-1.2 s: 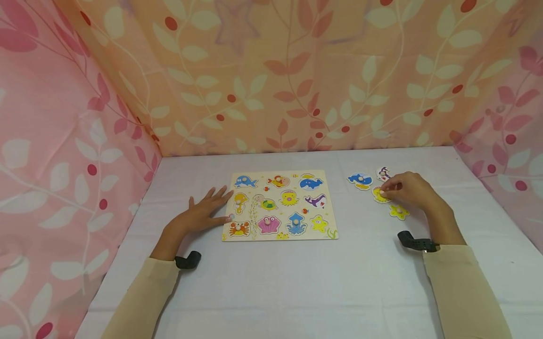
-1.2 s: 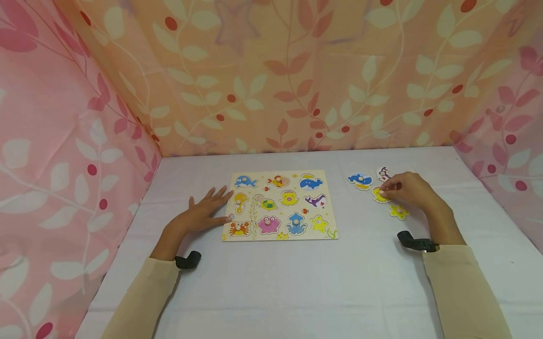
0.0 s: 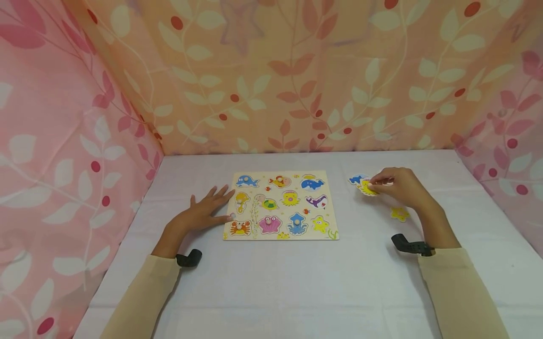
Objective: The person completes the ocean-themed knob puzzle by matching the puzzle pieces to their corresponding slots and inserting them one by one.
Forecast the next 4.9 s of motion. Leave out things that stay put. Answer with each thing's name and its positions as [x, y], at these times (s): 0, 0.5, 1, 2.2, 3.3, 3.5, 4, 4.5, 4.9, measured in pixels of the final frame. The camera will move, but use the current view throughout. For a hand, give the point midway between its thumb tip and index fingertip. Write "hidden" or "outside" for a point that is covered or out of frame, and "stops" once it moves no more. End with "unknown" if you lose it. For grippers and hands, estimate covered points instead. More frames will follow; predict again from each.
round yellow sea creature puzzle piece: [368, 188] [358, 188] [344, 191] [315, 195] [289, 198] stops
right hand: [370, 186] [360, 187] [344, 189] [316, 193] [288, 197] stops

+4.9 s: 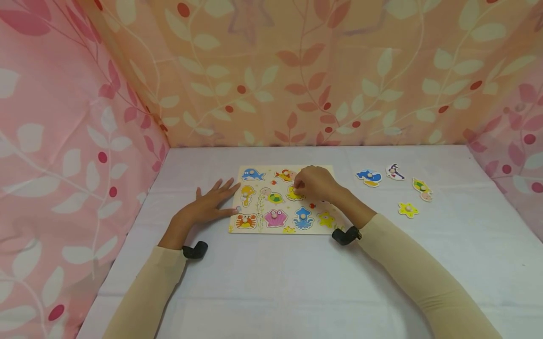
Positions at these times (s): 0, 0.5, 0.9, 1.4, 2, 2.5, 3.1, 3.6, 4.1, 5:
right hand: [293, 192] [294, 192] [293, 191] [317, 185] [373, 197] [411, 208] [418, 214] [410, 212] stops

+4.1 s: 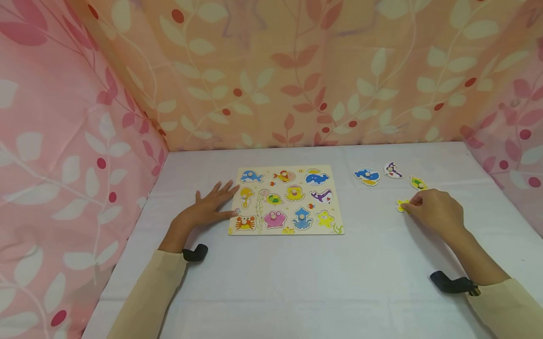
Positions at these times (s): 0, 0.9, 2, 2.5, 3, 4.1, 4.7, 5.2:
yellow starfish puzzle piece: [406, 205] [401, 203] [366, 208] [340, 211] [327, 218] stops
right hand: [409, 209] [405, 208] [368, 211] [344, 215] [329, 220] [325, 222] [325, 223] [327, 215]

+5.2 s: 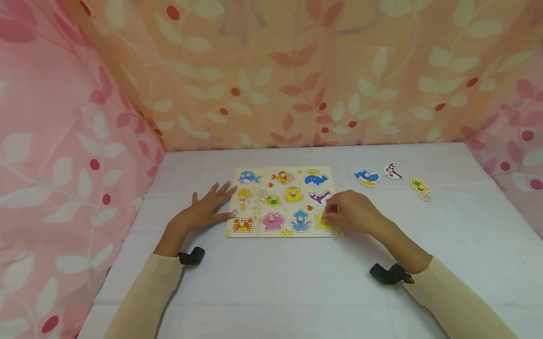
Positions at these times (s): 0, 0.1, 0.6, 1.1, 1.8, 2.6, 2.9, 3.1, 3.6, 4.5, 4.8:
right hand: [326, 218] [330, 208] [363, 172] [369, 175] [367, 176] [367, 176] [366, 177] [366, 177] [367, 178] [369, 176] [363, 176]

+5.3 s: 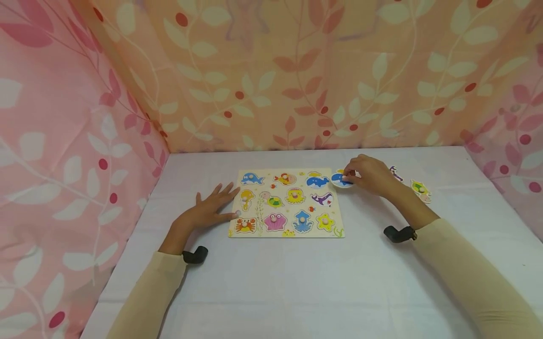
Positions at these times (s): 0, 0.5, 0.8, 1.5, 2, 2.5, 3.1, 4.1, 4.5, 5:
blue whale puzzle piece: [342, 178] [326, 180] [319, 180] stops
right hand: [345, 179] [328, 179] [320, 180] [316, 180] [316, 181] [316, 180] [316, 180] [334, 177] [366, 176] [412, 183]

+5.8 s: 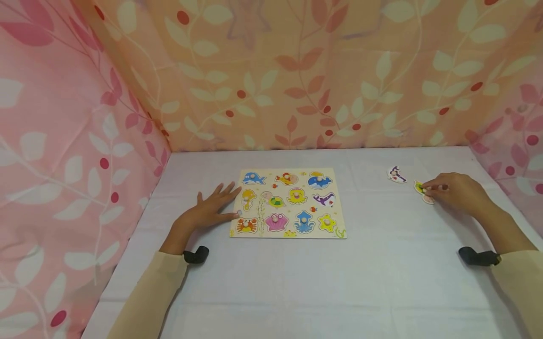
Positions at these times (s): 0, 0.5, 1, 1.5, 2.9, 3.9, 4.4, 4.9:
green and yellow turtle puzzle piece: [423, 190] [424, 192] [419, 192] [394, 192] [314, 197] [281, 202] [279, 201] [276, 201]
right hand: [428, 191] [427, 191] [423, 191] [400, 195] [315, 199] [281, 203] [280, 205] [277, 202]

